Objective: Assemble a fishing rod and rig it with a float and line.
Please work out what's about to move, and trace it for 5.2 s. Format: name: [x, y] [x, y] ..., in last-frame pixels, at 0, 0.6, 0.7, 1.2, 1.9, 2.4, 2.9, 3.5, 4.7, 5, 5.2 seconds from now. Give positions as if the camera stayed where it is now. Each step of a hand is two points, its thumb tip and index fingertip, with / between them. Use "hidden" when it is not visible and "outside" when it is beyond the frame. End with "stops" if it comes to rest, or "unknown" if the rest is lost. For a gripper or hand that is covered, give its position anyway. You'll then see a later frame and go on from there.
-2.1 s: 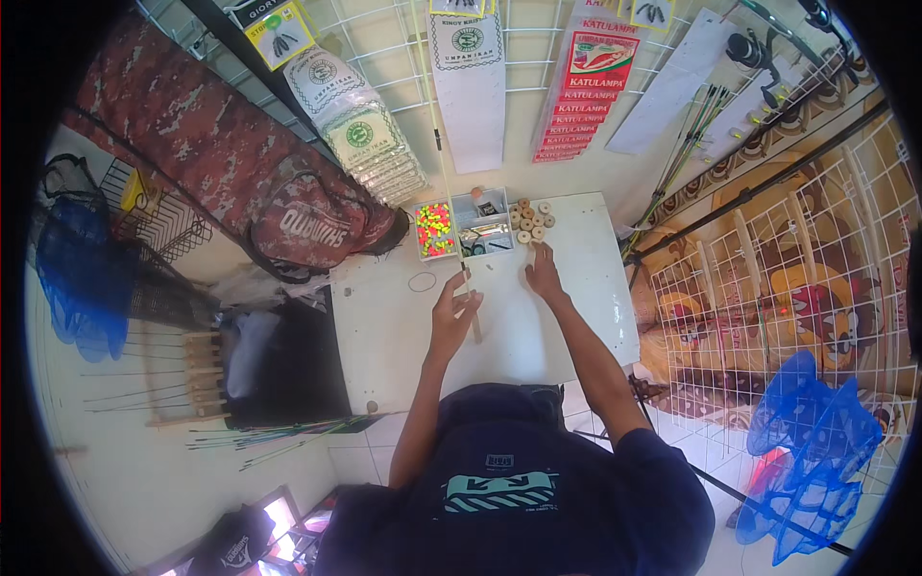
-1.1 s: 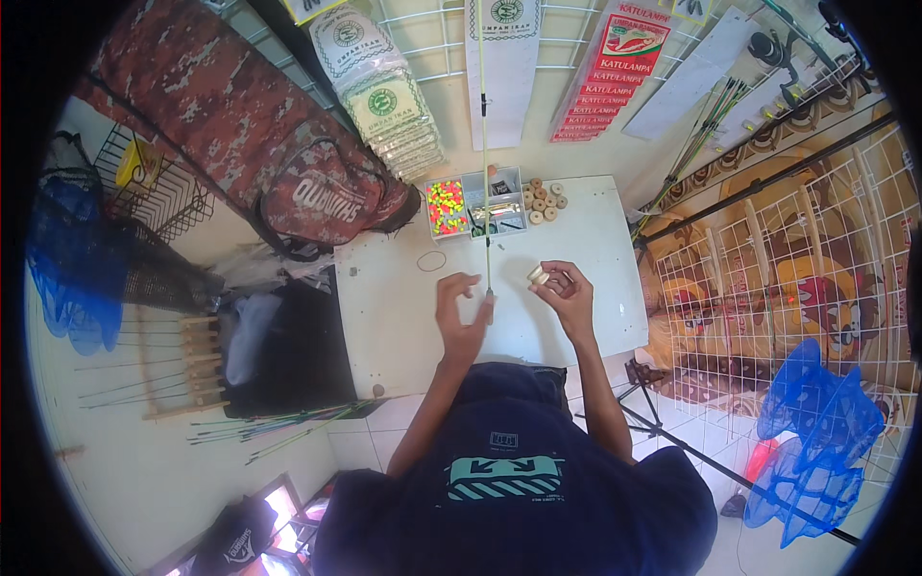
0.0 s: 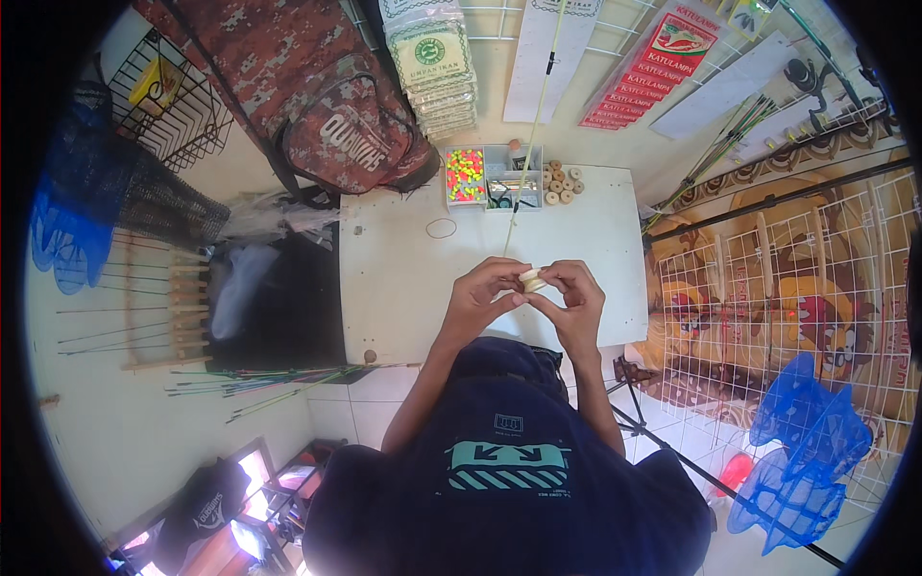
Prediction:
wooden spool of fishing line: [532, 281] [524, 287] [523, 286] [525, 291] [529, 311] [518, 295] [514, 303] [512, 319] [506, 296] [504, 285] [499, 285]
left hand: [524, 300]/[526, 267] [520, 303]/[521, 272] [520, 303]/[521, 272] [520, 306]/[522, 278] [521, 317]/[532, 299] [522, 299]/[526, 284] [516, 310]/[522, 297] [513, 333]/[513, 317] [515, 311]/[509, 289] [510, 299]/[506, 272] [507, 298]/[503, 272]
right hand: [525, 296]/[541, 274] [544, 291]/[545, 279] [543, 293]/[547, 279] [543, 301]/[547, 295] [540, 310]/[545, 298] [527, 300]/[535, 299] [539, 300]/[533, 303] [525, 314]/[524, 315] [524, 303]/[522, 296] [519, 298]/[519, 285] [523, 299]/[523, 283]

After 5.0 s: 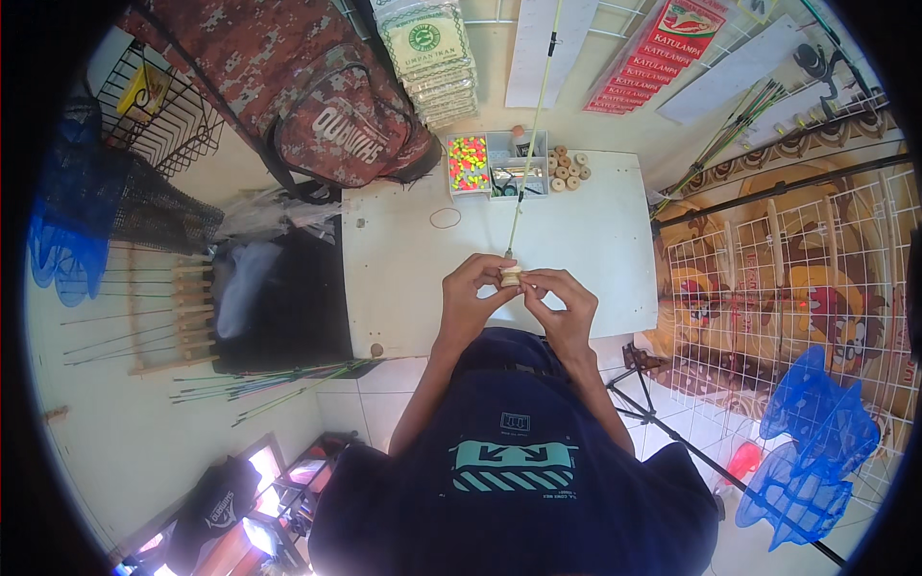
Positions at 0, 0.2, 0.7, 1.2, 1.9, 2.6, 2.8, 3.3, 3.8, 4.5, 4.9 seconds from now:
wooden spool of fishing line: [510, 276] [505, 277] [513, 282] [517, 292] [517, 296] [511, 286] [515, 287] [518, 294] [522, 301] [522, 304] [512, 294]
left hand: [516, 290]/[512, 263] [514, 290]/[509, 263] [518, 299]/[515, 267] [518, 305]/[519, 276] [516, 311]/[526, 281] [512, 299]/[514, 270] [514, 301]/[512, 272] [517, 306]/[524, 275] [515, 312]/[523, 287] [524, 316]/[529, 289] [500, 297]/[510, 282]
right hand: [526, 290]/[526, 276] [530, 290]/[529, 274] [532, 287]/[536, 274] [531, 296]/[536, 281] [540, 304]/[535, 305] [531, 290]/[536, 285] [534, 290]/[538, 282] [536, 305]/[538, 292] [537, 310]/[532, 287] [538, 301]/[543, 293] [541, 299]/[535, 301]

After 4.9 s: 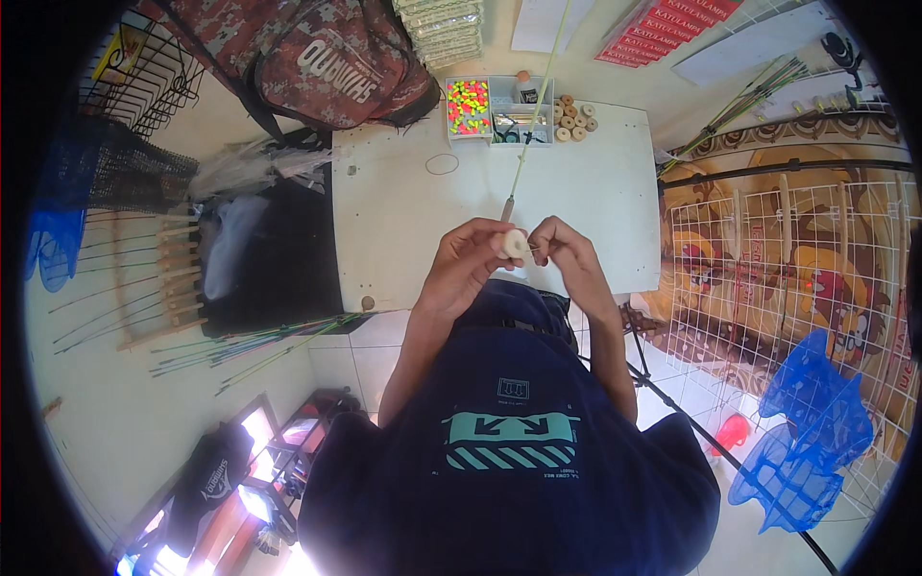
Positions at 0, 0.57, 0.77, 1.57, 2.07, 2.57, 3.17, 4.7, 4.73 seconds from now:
wooden spool of fishing line: [514, 243] [520, 255] [505, 239] [491, 221] [482, 213] [502, 220] [500, 229] [412, 248] [421, 249]
small twisted rubber band: [534, 249] [542, 236] [543, 224] [546, 196] [539, 176] stops
left hand: [501, 246]/[512, 231] [510, 253]/[517, 234] [496, 238]/[502, 225] [478, 223]/[484, 211] [461, 207]/[474, 210] [488, 216]/[492, 217] [492, 236]/[493, 220] [414, 240]/[405, 232] [425, 246]/[416, 237]
right hand: [545, 251]/[539, 252] [543, 224]/[540, 238] [531, 248]/[533, 256] [549, 198]/[552, 192] [544, 194]/[550, 182] [518, 228]/[519, 217] [547, 202]/[551, 202] [706, 213]/[706, 207] [689, 204]/[689, 197]

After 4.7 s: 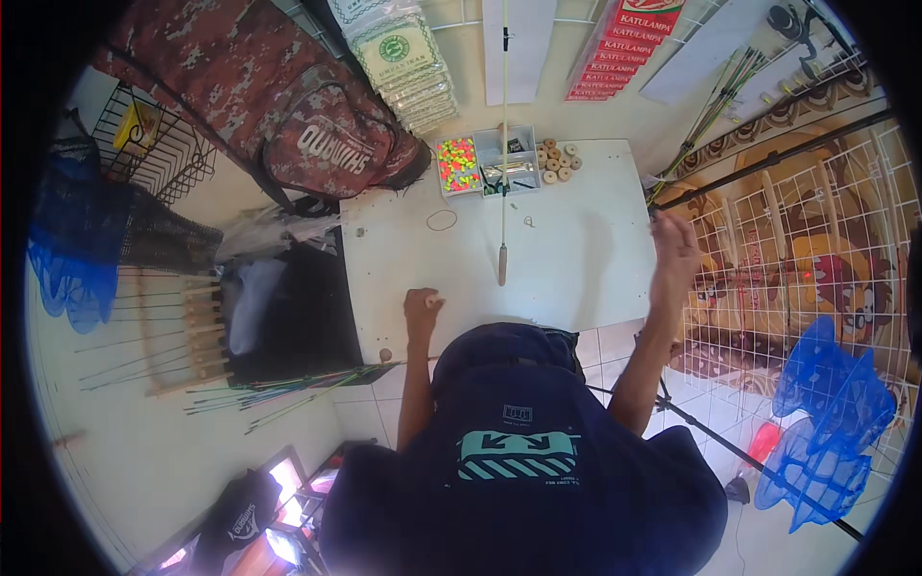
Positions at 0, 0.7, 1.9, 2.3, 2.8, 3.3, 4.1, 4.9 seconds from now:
left hand: [436, 297]/[427, 289] [515, 250]/[533, 246] [515, 252]/[512, 243] [517, 258]/[515, 247] [511, 256]/[508, 249] [491, 232]/[486, 216] [492, 249]/[488, 235] [504, 194]/[503, 180]
right hand: [670, 224]/[671, 216] [527, 269]/[544, 235] [524, 269]/[526, 255] [533, 250]/[529, 238] [517, 265]/[512, 260] [516, 213]/[516, 213] [515, 206]/[514, 204] [514, 198]/[513, 195]

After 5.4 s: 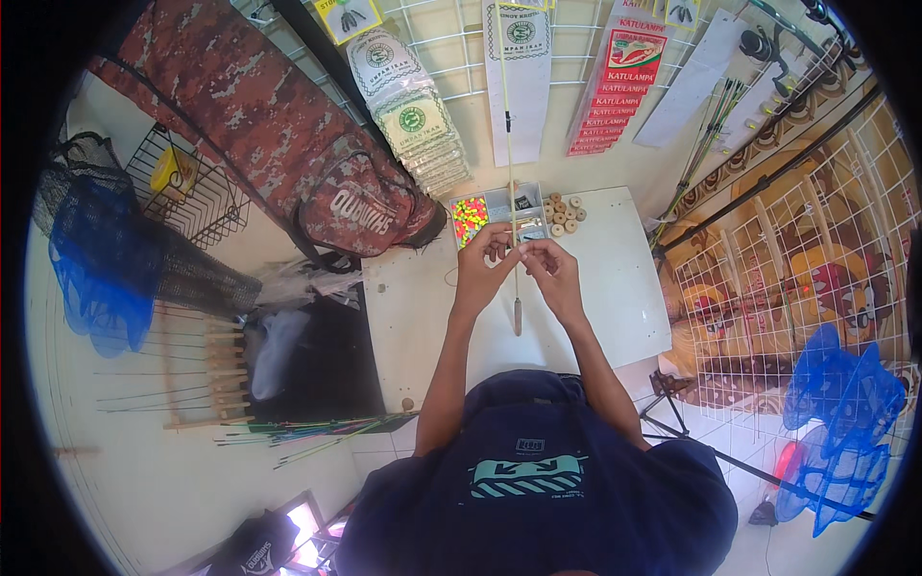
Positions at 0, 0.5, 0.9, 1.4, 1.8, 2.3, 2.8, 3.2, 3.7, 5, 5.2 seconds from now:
thin yellow-green fishing rod with wooden handle: [507, 122] [505, 123] [507, 136] [518, 170] [529, 179] [531, 180] [533, 177] [537, 175] [550, 179] [468, 258] [468, 259]
left hand: [522, 249]/[514, 233] [528, 237]/[522, 210] [519, 197]/[521, 181] [519, 198]/[521, 181] [527, 207]/[529, 184] [531, 208]/[532, 186] [530, 208]/[532, 185] [534, 207]/[539, 182] [544, 215]/[552, 180] [444, 277]/[455, 251] [442, 277]/[454, 253]
right hand: [520, 256]/[519, 250] [523, 245]/[524, 239] [542, 204]/[543, 198] [534, 185]/[529, 176] [542, 194]/[537, 183] [545, 192]/[543, 188] [545, 189]/[541, 170] [550, 168]/[548, 154] [590, 52]/[576, 46] [625, 168]/[622, 153] [623, 169]/[620, 153]

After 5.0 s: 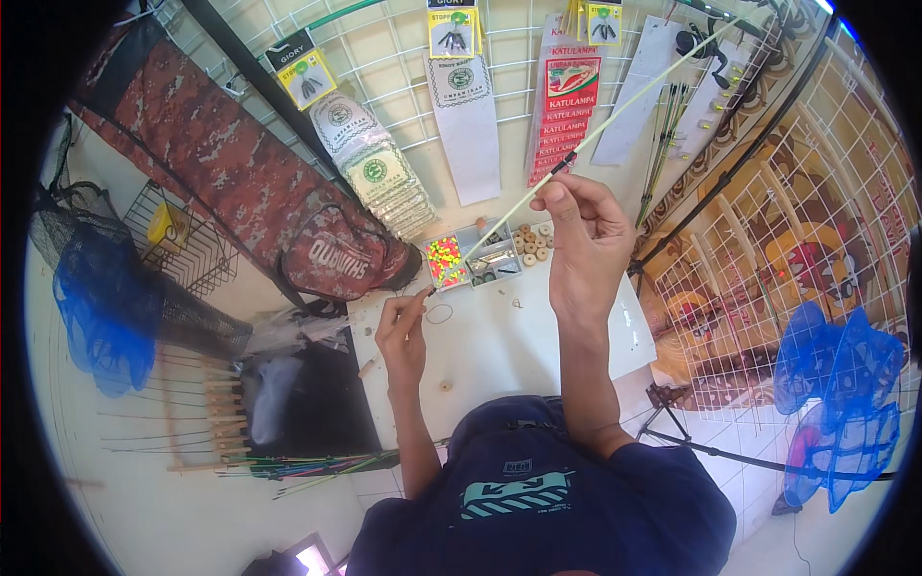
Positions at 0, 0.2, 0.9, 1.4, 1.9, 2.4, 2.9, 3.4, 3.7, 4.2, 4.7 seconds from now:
thin yellow-green fishing rod with wooden handle: [431, 291] [430, 291] [431, 291] [435, 293] [441, 292] [444, 292] [442, 284] [417, 321] [426, 328] [549, 290] [610, 254]
left hand: [419, 313]/[425, 288] [417, 312]/[424, 289] [420, 312]/[426, 286] [423, 312]/[431, 286] [429, 311]/[437, 286] [434, 310]/[442, 285] [427, 307]/[438, 280] [405, 339]/[412, 321] [407, 342]/[413, 331] [490, 307]/[495, 272] [597, 260]/[597, 251]
right hand: [552, 191]/[551, 177] [550, 191]/[548, 177] [565, 179]/[555, 171] [570, 177]/[568, 155] [569, 171]/[577, 161] [600, 162]/[596, 154] [670, 138]/[660, 130] [658, 173]/[650, 166] [685, 196]/[677, 191] [679, 222]/[671, 218] [669, 226]/[664, 216]

